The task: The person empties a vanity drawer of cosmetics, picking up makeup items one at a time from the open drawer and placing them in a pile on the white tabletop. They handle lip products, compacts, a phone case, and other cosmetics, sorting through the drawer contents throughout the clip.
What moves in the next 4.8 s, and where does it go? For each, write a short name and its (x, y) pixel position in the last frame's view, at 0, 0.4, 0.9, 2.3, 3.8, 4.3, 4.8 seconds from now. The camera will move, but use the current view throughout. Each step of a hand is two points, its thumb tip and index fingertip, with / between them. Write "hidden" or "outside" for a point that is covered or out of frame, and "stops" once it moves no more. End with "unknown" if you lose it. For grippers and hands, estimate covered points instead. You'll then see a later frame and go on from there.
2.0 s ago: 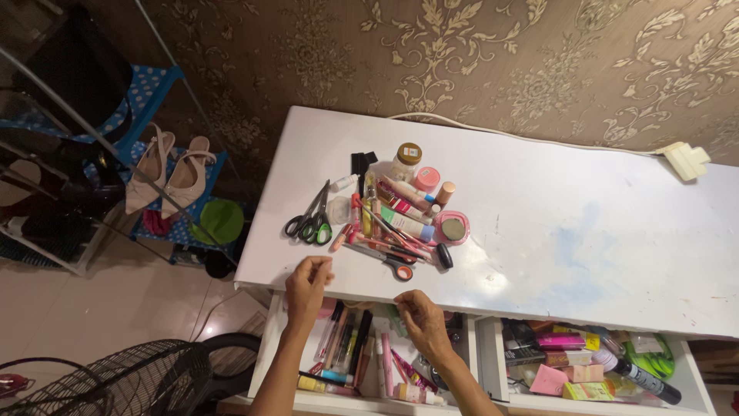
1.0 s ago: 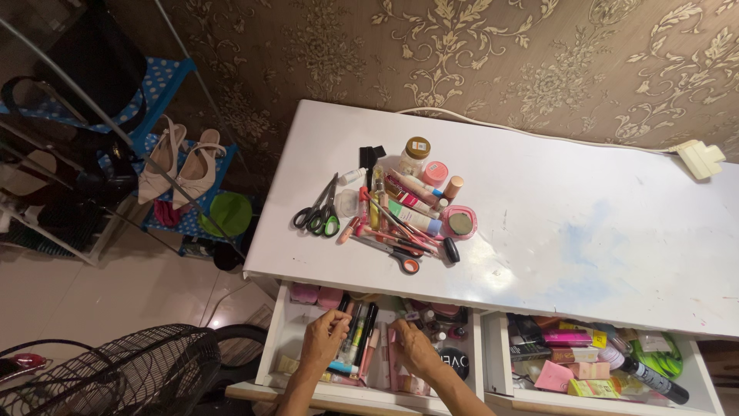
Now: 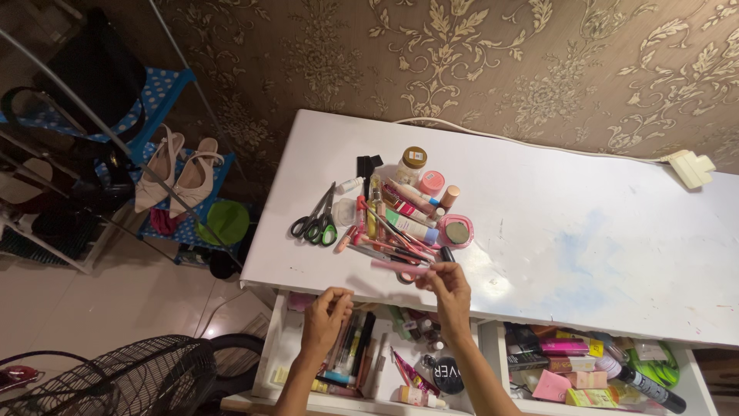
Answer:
pink cosmetic tube: (401, 268) (410, 232) (406, 231) stops
grey makeup pencil: (380, 362) (380, 362) (380, 362) (383, 368) (425, 244) (416, 273) (411, 287)
left hand: (347, 296)/(351, 294) (348, 273)/(352, 270) (346, 280)/(351, 277) (343, 321)/(347, 321) (342, 288)/(349, 287) (338, 303)/(344, 302) (335, 315)/(340, 313)
right hand: (431, 272)/(432, 270) (428, 245)/(429, 242) (431, 251)/(433, 244) (385, 347)/(388, 327) (432, 245)/(433, 238) (434, 264)/(438, 249) (424, 295)/(425, 280)

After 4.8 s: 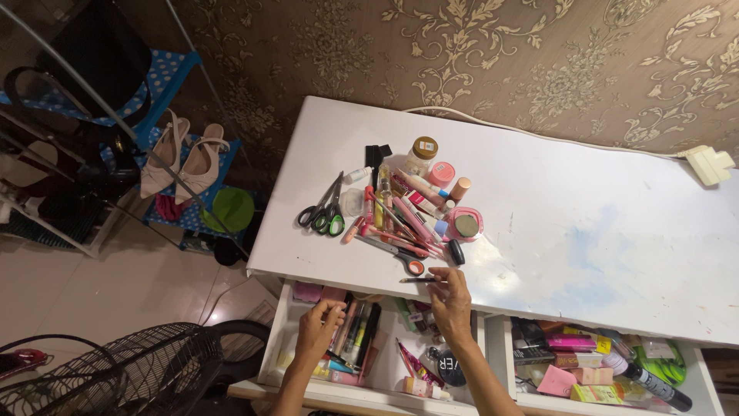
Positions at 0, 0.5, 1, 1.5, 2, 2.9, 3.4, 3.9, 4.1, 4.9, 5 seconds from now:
mauve lip gloss with black cap: (344, 318) (344, 318) (344, 318) (342, 315) (347, 321) (372, 252) (401, 231) (425, 209) (419, 209) stops
left hand: (340, 304)/(345, 303) (336, 308)/(339, 306) (341, 330)/(331, 316) (340, 331)/(333, 323) (347, 337)/(337, 333) (373, 275)/(367, 256) (394, 260)/(392, 243) (359, 269)/(363, 263) (354, 290)/(360, 289) (352, 346)/(341, 327) (352, 349)/(342, 332)
right hand: (430, 287)/(431, 272) (428, 284)/(427, 271) (402, 328)/(394, 324) (398, 332)/(393, 326) (402, 330)/(397, 324) (388, 294)/(387, 291) (411, 261)/(414, 255) (440, 229)/(443, 224) (444, 241)/(443, 234) (404, 324)/(402, 318) (404, 324)/(402, 318)

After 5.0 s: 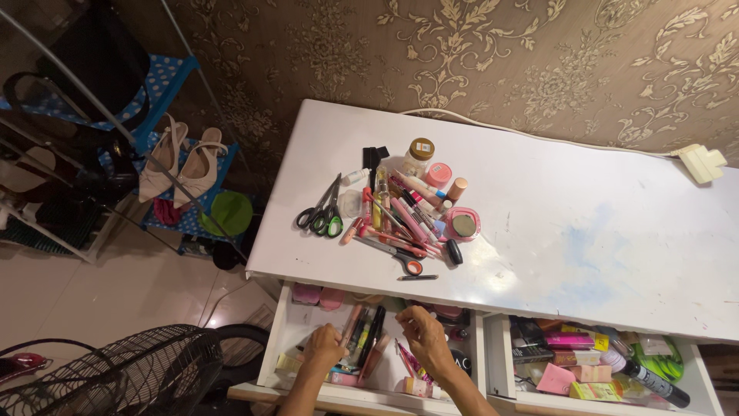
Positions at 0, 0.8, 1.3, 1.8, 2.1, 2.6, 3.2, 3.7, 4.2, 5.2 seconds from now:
peach lip gloss tube: (350, 326) (367, 326) (392, 264) (417, 218) (405, 215) stops
dark grey cosmetic tube: (358, 332) (358, 332) (358, 332) (358, 332) (358, 332) (358, 332) (364, 330) (366, 331) (369, 332) (382, 300)
left hand: (352, 351)/(341, 334) (347, 347)/(348, 336) (358, 281)/(358, 261) (354, 296)/(356, 290) (355, 315)/(354, 309) (357, 342)/(349, 330) (361, 349)/(352, 342) (365, 349)/(354, 340) (362, 350)/(353, 337) (360, 305)/(362, 298)
right hand: (404, 324)/(401, 318) (392, 314)/(391, 310) (431, 270)/(428, 268) (435, 230)/(439, 228) (435, 244)/(438, 240) (401, 322)/(401, 320) (398, 334)/(395, 329) (396, 336)/(396, 332) (397, 337)/(395, 331) (409, 294)/(405, 295)

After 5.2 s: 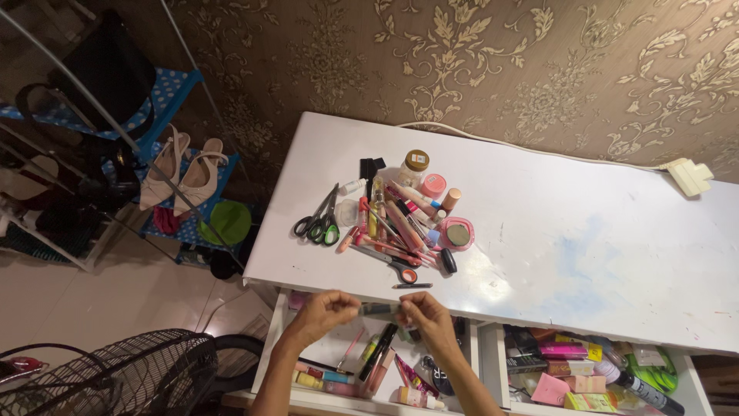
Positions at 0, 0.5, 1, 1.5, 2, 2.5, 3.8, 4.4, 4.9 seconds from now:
dark grey cosmetic tube: (378, 309) (421, 218) (420, 212) stops
thin pink makeup brush: (353, 342) (353, 342) (353, 342) (353, 342) (351, 343) (362, 330) (359, 246) stops
black mascara tube: (378, 351) (378, 351) (378, 351) (378, 351) (378, 351) (378, 351) (378, 351) (375, 356) (377, 322)
left hand: (356, 313)/(358, 306) (353, 254)/(353, 239) (347, 287)/(351, 281) (350, 340)/(344, 336) (340, 348)/(341, 347) (354, 346)/(350, 344) (348, 311)/(352, 306) (343, 324)/(348, 318) (331, 306)/(338, 302)
right hand: (405, 303)/(400, 303) (437, 230)/(438, 225) (435, 252)/(434, 245) (397, 326)/(395, 323) (393, 332)/(392, 331) (401, 324)/(396, 319) (391, 334)/(386, 330) (393, 341)/(381, 329) (409, 327)/(402, 317)

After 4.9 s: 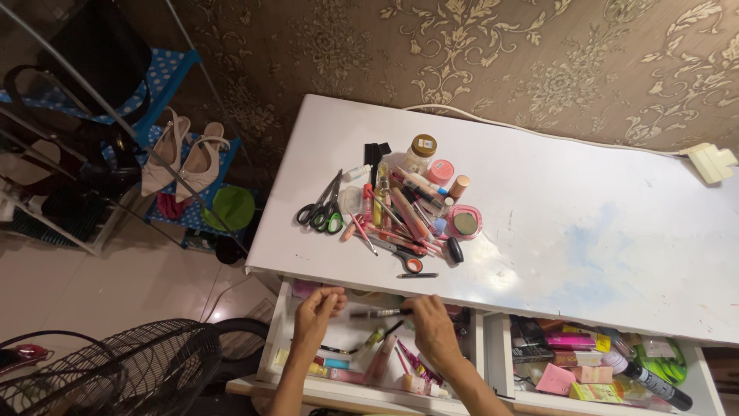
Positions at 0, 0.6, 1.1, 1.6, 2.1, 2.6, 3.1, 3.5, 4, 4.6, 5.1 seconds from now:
black mascara tube: (381, 313) (423, 203) (414, 204) stops
yellow-green cosmetic tube: (373, 340) (373, 340) (373, 340) (373, 340) (374, 342) (369, 339) (400, 258) (399, 214) stops
left hand: (335, 294)/(342, 290) (339, 246)/(346, 241) (335, 260)/(342, 256) (347, 296)/(352, 291) (339, 308)/(345, 305) (337, 308)/(343, 305) (333, 278)/(341, 274) (335, 258)/(342, 253) (345, 284)/(350, 280) (341, 309)/(345, 305) (339, 311)/(344, 307)
right hand: (414, 315)/(407, 306) (437, 224)/(441, 214) (444, 233)/(444, 226) (407, 315)/(403, 311) (384, 339)/(375, 325) (383, 335)/(378, 325) (410, 272)/(412, 261) (409, 228)/(415, 222) (407, 286)/(406, 282) (392, 322)/(383, 315) (389, 323)/(383, 314)

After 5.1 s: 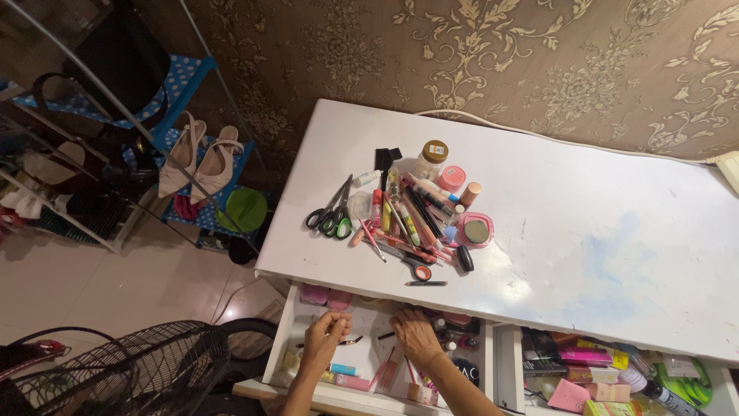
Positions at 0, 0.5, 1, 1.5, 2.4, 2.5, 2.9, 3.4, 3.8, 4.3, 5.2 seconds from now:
short black eye pencil: (388, 335) (387, 335) (426, 276) (429, 269) stops
thin black makeup brush: (342, 342) (342, 342) (342, 342) (342, 342) (341, 346) (342, 343) (363, 320) (365, 243) (369, 236) stops
left hand: (347, 316)/(352, 312) (345, 315)/(352, 312) (350, 304)/(356, 301) (355, 298)/(358, 294) (331, 344)/(335, 337) (333, 341)/(336, 334) (363, 325)/(363, 314) (369, 238)/(363, 229) (360, 240)/(361, 226) (349, 261)/(354, 255) (343, 313)/(348, 308)
right hand: (396, 330)/(391, 320) (396, 336)/(391, 329) (441, 287)/(439, 278) (445, 280)/(445, 274) (407, 342)/(403, 332) (411, 336)/(405, 327) (424, 290)/(424, 285) (424, 280)/(425, 276) (425, 281)/(426, 278) (427, 286)/(426, 281) (403, 349)/(394, 341)

